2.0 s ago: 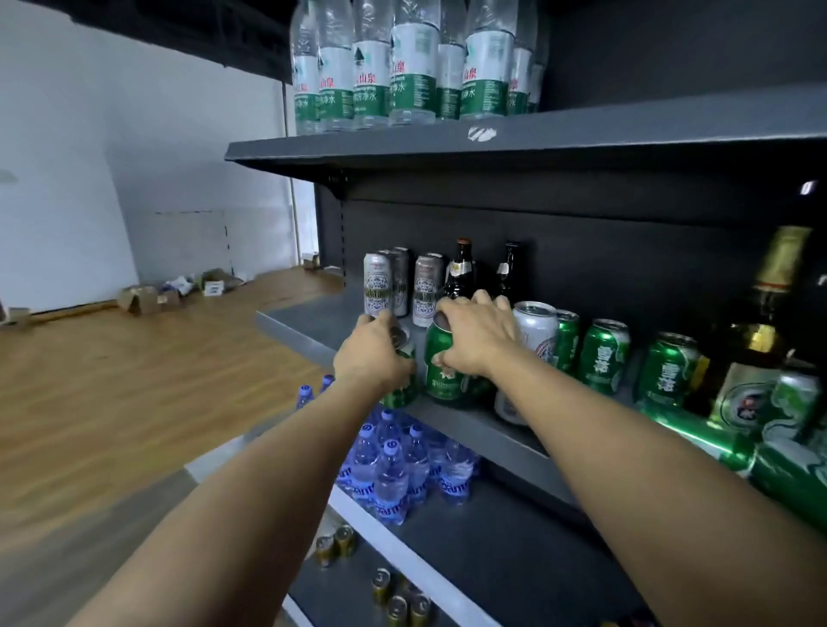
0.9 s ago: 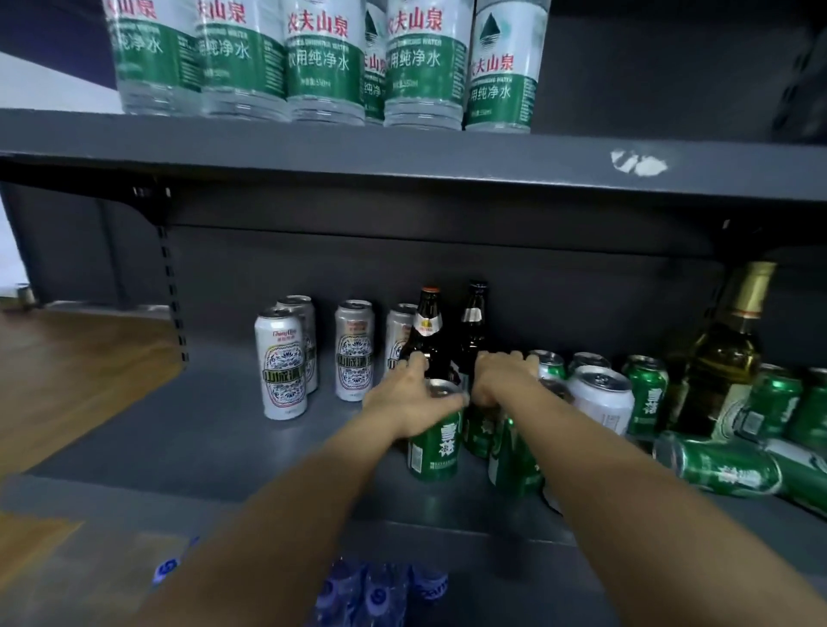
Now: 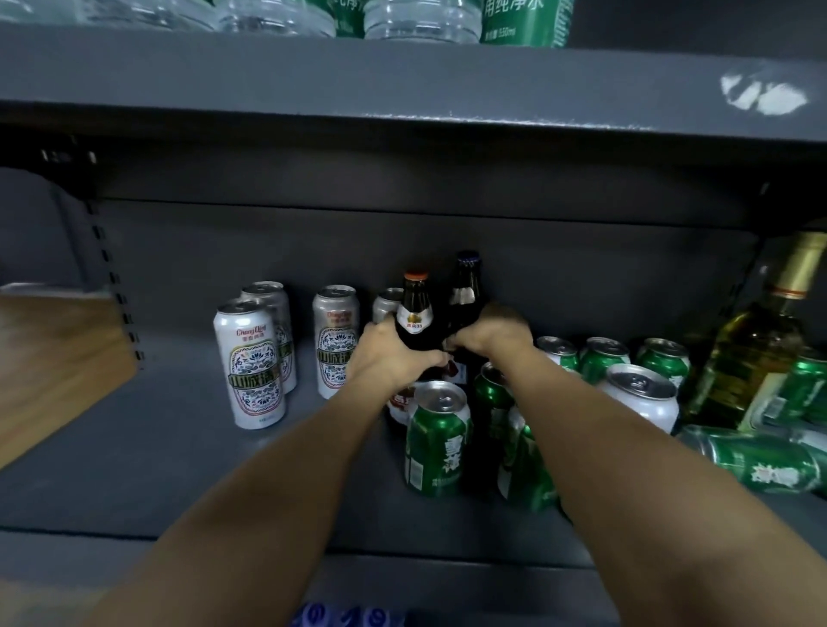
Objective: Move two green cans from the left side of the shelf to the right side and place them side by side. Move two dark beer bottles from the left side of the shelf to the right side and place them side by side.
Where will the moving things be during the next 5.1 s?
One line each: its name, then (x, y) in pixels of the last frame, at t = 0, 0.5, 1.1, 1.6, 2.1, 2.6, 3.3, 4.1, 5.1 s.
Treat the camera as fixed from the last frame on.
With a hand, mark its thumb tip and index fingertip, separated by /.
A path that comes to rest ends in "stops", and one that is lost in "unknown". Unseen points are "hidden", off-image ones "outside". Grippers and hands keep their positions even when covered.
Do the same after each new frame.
dark beer bottle with orange cap: (413, 352) (392, 323) outside outside hidden hidden outside outside outside
dark beer bottle with blue cap: (463, 330) (458, 310) outside hidden hidden hidden hidden outside outside
left hand: (449, 355)/(407, 328) (436, 314)/(368, 279) outside/(805, 562) unknown
right hand: (441, 344)/(474, 324) (438, 320)/(492, 254) outside unknown

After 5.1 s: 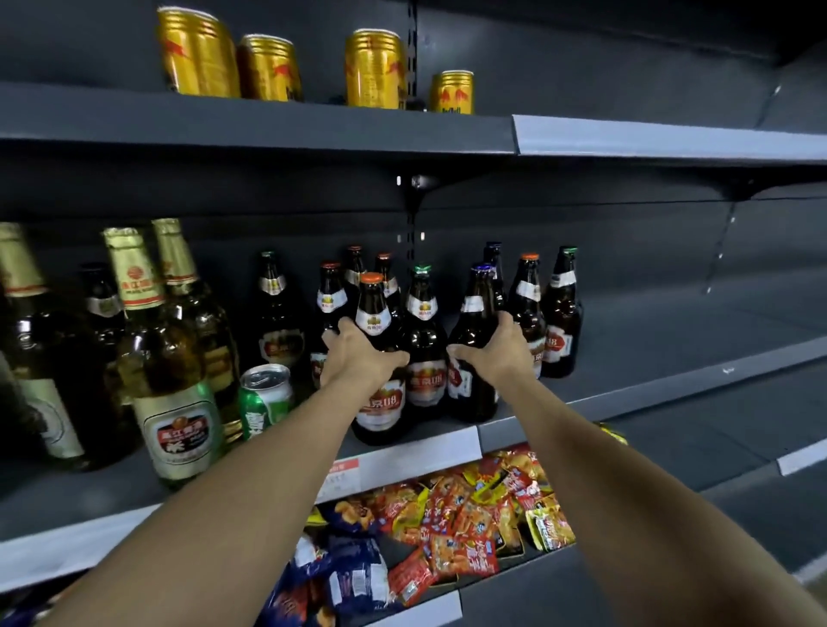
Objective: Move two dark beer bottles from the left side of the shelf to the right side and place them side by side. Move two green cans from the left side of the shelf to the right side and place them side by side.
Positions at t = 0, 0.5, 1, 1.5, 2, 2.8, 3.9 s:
green beer can: (266, 401) (264, 410) (262, 419) (112, 512) outside outside hidden
left hand: (407, 352)/(348, 321) (275, 343)/(257, 315) (56, 408)/(29, 403) outside outside outside unknown
right hand: (449, 343)/(499, 312) (320, 356)/(317, 331) (232, 410)/(269, 362) (68, 510)/(109, 420) outside/(8, 410) outside unknown

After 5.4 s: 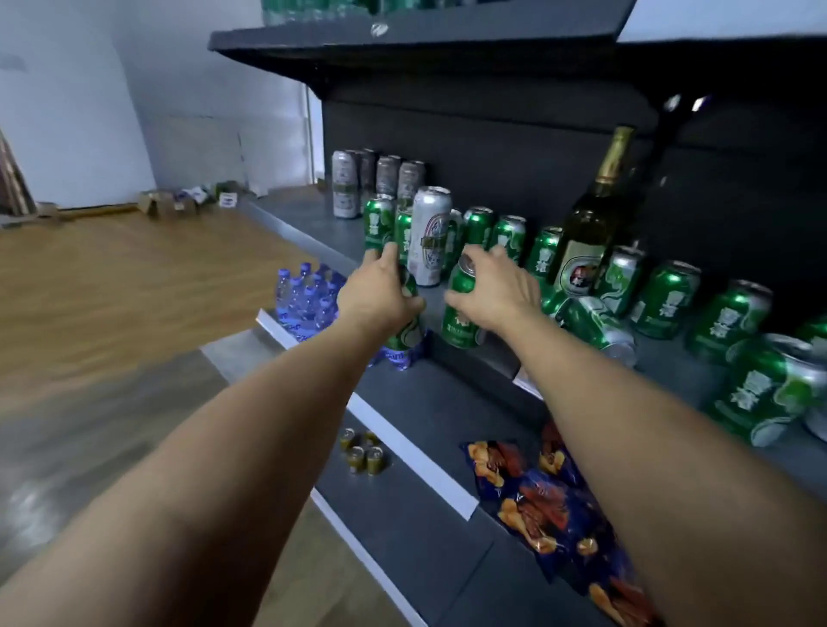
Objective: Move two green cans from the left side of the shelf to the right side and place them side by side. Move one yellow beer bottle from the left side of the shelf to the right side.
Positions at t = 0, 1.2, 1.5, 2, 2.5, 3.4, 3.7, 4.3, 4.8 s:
green beer can: (465, 305) (501, 242) (484, 243) stops
green beer can: (403, 317) (470, 267) stops
tall white beer can: (429, 237) (429, 237) (425, 236) (383, 155) (343, 140) (353, 184) (361, 197) stops
left hand: (423, 297)/(397, 265) (449, 193)/(433, 160) (450, 211)/(436, 185) (383, 103)/(366, 108) (346, 104)/(338, 107) (352, 154)/(355, 156) (355, 160)/(359, 150) (388, 148)/(392, 157) (468, 180)/(471, 185)
right hand: (444, 288)/(465, 249) (486, 238)/(518, 235) (490, 211)/(513, 231) (424, 148)/(414, 185) (338, 154)/(347, 137) (347, 171)/(377, 159) (350, 173)/(383, 164) (422, 141)/(435, 154) (567, 189)/(616, 197)

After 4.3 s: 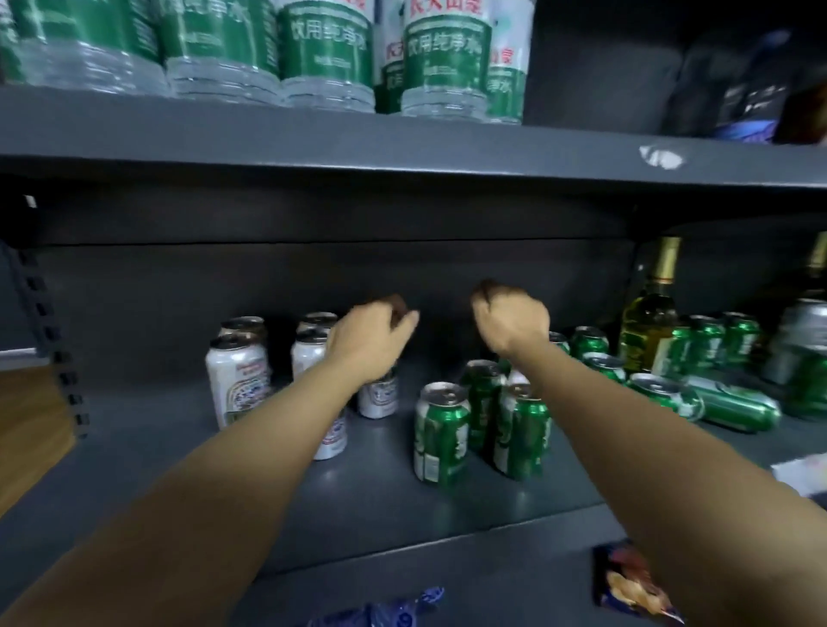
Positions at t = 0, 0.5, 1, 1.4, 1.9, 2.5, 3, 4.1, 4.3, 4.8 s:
yellow beer bottle: (651, 317) (651, 317) (651, 317) (660, 319) outside outside outside outside outside outside
left hand: (419, 313)/(408, 323) (589, 321)/(571, 323) (645, 333)/(631, 326) (634, 320)/(629, 321) (796, 322)/(783, 313) outside outside outside outside outside
right hand: (486, 289)/(488, 300) (707, 302)/(737, 297) (639, 327)/(678, 302) (636, 334)/(665, 319) outside outside outside outside outside outside

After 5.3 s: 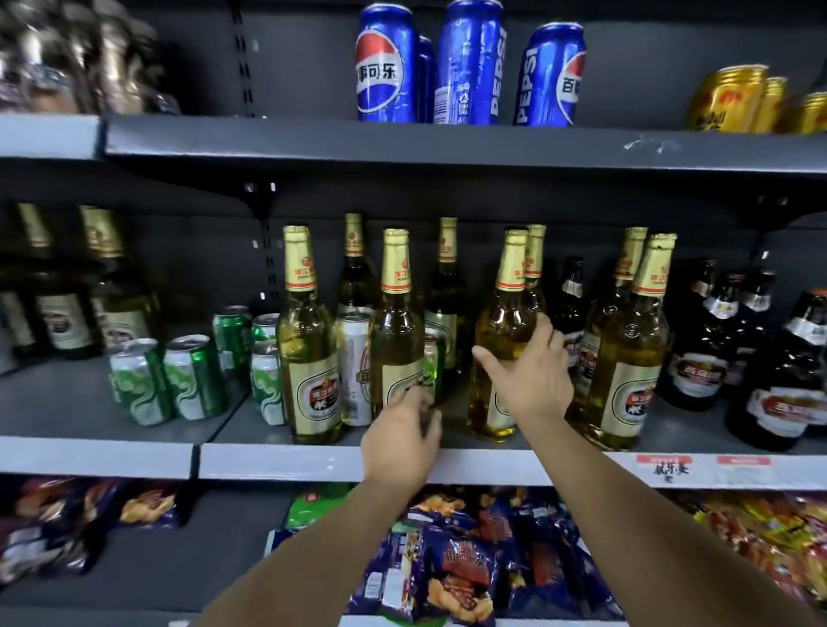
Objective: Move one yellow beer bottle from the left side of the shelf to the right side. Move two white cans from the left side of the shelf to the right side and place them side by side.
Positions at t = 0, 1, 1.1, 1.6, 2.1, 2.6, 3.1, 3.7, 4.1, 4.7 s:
green beer can: (141, 381) (133, 380) (141, 380) outside outside outside outside outside outside hidden
green beer can: (194, 376) (192, 378) (198, 379) outside outside outside outside outside hidden hidden
left hand: (439, 406)/(434, 396) (164, 381)/(124, 324) (167, 379)/(141, 330) outside outside outside outside outside outside outside
right hand: (479, 344)/(541, 317) (157, 385)/(206, 319) (167, 378)/(205, 332) outside outside outside outside outside outside outside

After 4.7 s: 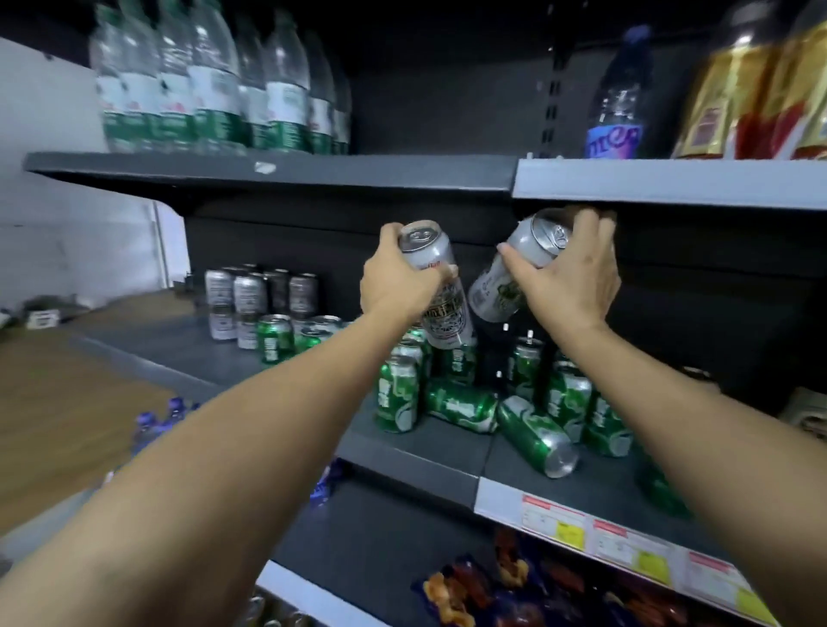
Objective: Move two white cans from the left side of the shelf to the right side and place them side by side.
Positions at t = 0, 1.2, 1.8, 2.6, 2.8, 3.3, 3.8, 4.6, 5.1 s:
tall white beer can: (435, 287) (249, 327) (254, 328) (254, 328) (254, 328) (246, 318) (238, 237) (323, 291) (326, 305)
tall white beer can: (517, 269) (288, 271) (272, 311) (272, 307) (273, 307) (258, 306) (258, 306) (275, 311) (276, 315)
left hand: (448, 264)/(405, 232) (249, 311)/(250, 283) (266, 269)/(271, 270) (273, 275)/(279, 286) (274, 275)/(280, 285) (243, 302)/(272, 276) (243, 213)/(237, 202) (292, 305)/(323, 282) (287, 307)/(315, 279)
right hand: (496, 241)/(559, 224) (297, 244)/(327, 240) (285, 278)/(313, 284) (290, 296)/(313, 297) (287, 292)/(316, 296) (280, 277)/(313, 273) (271, 235)/(272, 234) (324, 287)/(362, 263) (332, 312)/(378, 282)

